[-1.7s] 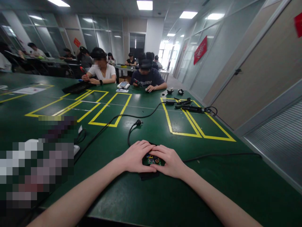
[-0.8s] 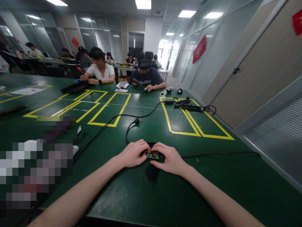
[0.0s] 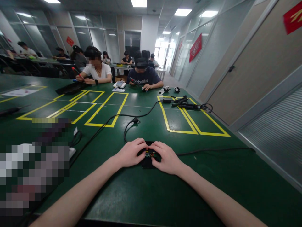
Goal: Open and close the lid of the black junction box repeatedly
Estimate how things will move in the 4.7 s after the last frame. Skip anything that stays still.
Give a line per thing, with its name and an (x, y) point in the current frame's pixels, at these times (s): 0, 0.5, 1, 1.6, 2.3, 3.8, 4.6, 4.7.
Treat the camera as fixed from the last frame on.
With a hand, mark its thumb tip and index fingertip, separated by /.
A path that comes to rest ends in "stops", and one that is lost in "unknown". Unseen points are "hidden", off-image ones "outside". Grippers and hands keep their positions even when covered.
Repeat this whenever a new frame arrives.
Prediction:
black junction box base: (149, 164) (149, 165) (151, 166) (149, 160) stops
black junction box lid: (149, 143) (149, 143) (149, 143) (149, 143) (149, 143) (149, 146) (150, 151) (150, 153)
green circuit board with black power cord: (150, 154) (150, 154) (149, 161) (147, 157) stops
left hand: (145, 152)/(147, 152) (144, 151)/(145, 151) (145, 164)/(143, 159) (143, 163)/(146, 155) (138, 154)/(139, 154) (141, 148)/(146, 144) (139, 154)/(144, 151) (139, 156)/(144, 152)
right hand: (153, 158)/(147, 151) (153, 157)/(147, 149) (157, 158)/(156, 161) (156, 155)/(156, 158) (156, 155)/(156, 157) (156, 148)/(154, 146) (156, 157)/(154, 154) (156, 158)/(155, 155)

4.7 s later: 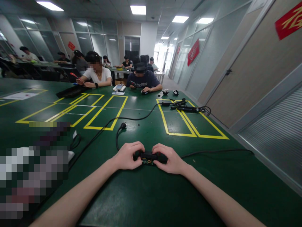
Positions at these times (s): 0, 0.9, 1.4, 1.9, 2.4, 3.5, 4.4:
black junction box base: (148, 164) (150, 163) (150, 161) (149, 160) (149, 159) (150, 159) (154, 158)
green circuit board with black power cord: (147, 162) (150, 161) (150, 160) (149, 158) (149, 158) (150, 158) (154, 156)
left hand: (139, 159)/(143, 156) (142, 166)/(144, 157) (140, 164)/(146, 156) (141, 159)/(143, 156) (145, 161)/(147, 155) (148, 161)/(149, 154) (149, 158)/(152, 151)
right hand: (155, 161)/(154, 158) (154, 166)/(150, 160) (153, 165)/(147, 155) (152, 162)/(147, 155) (151, 162)/(147, 155) (151, 161)/(147, 154) (152, 163)/(152, 154)

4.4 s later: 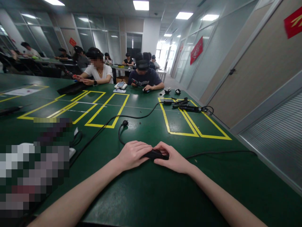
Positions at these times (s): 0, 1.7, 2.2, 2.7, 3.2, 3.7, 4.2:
black junction box base: (155, 156) hidden hidden (205, 134) (158, 158) (149, 172) (148, 170)
black junction box lid: (155, 153) hidden hidden (205, 131) (153, 146) (151, 144) (149, 143)
green circuit board with black power cord: (155, 155) hidden hidden (206, 132) (158, 154) (155, 159) (153, 157)
left hand: (150, 157)/(153, 150) (149, 157)/(152, 155) (149, 157)/(151, 157) (149, 157)/(151, 158) (152, 162)/(154, 154) (151, 172)/(155, 152) (151, 176)/(153, 147)

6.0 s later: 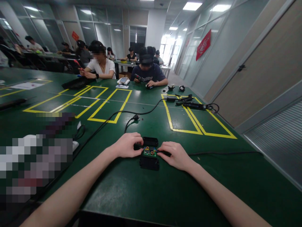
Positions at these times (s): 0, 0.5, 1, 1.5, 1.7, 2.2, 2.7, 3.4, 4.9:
black junction box base: (150, 163) (150, 163) (150, 163) (150, 154) (151, 154) (151, 154) (151, 155) stops
black junction box lid: (150, 142) (150, 142) (150, 142) (150, 142) (150, 142) (150, 142) (151, 142) (152, 144) (151, 153)
green circuit board with black power cord: (150, 152) (150, 150) (150, 160) (150, 151) (151, 152) (151, 152) (151, 153) (151, 153) (151, 156)
left hand: (142, 150)/(142, 148) (140, 149)/(138, 151) (140, 159)/(136, 159) (140, 152)/(139, 153) (141, 147)/(139, 149) (140, 144)/(138, 149) (141, 144)/(139, 148) (141, 146)/(145, 142) (141, 145)/(144, 151)
right hand: (158, 152)/(157, 153) (160, 149)/(156, 149) (157, 156)/(157, 160) (159, 152)/(158, 151) (162, 146)/(159, 148) (159, 145)/(162, 151) (160, 145)/(159, 146) (161, 143)/(156, 142) (158, 153)/(153, 151)

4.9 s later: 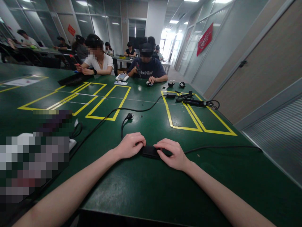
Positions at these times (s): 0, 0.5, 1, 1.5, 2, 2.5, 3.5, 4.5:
left hand: (140, 143)/(144, 148) (147, 158)/(147, 150) (148, 158)/(146, 154) (148, 157)/(151, 152) (147, 156)/(151, 152) (147, 156)/(151, 152) (146, 155)/(151, 152) (154, 155)/(150, 148)
right hand: (158, 150)/(152, 149) (154, 158)/(153, 152) (153, 159)/(151, 151) (155, 156)/(153, 152) (157, 155)/(156, 153) (156, 155)/(157, 153) (158, 156)/(154, 152) (154, 155)/(152, 149)

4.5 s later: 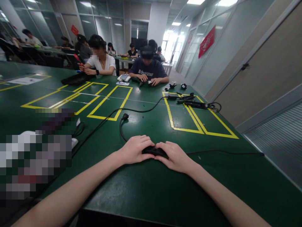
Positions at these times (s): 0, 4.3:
left hand: (155, 156)/(151, 149) (154, 156)/(154, 155)

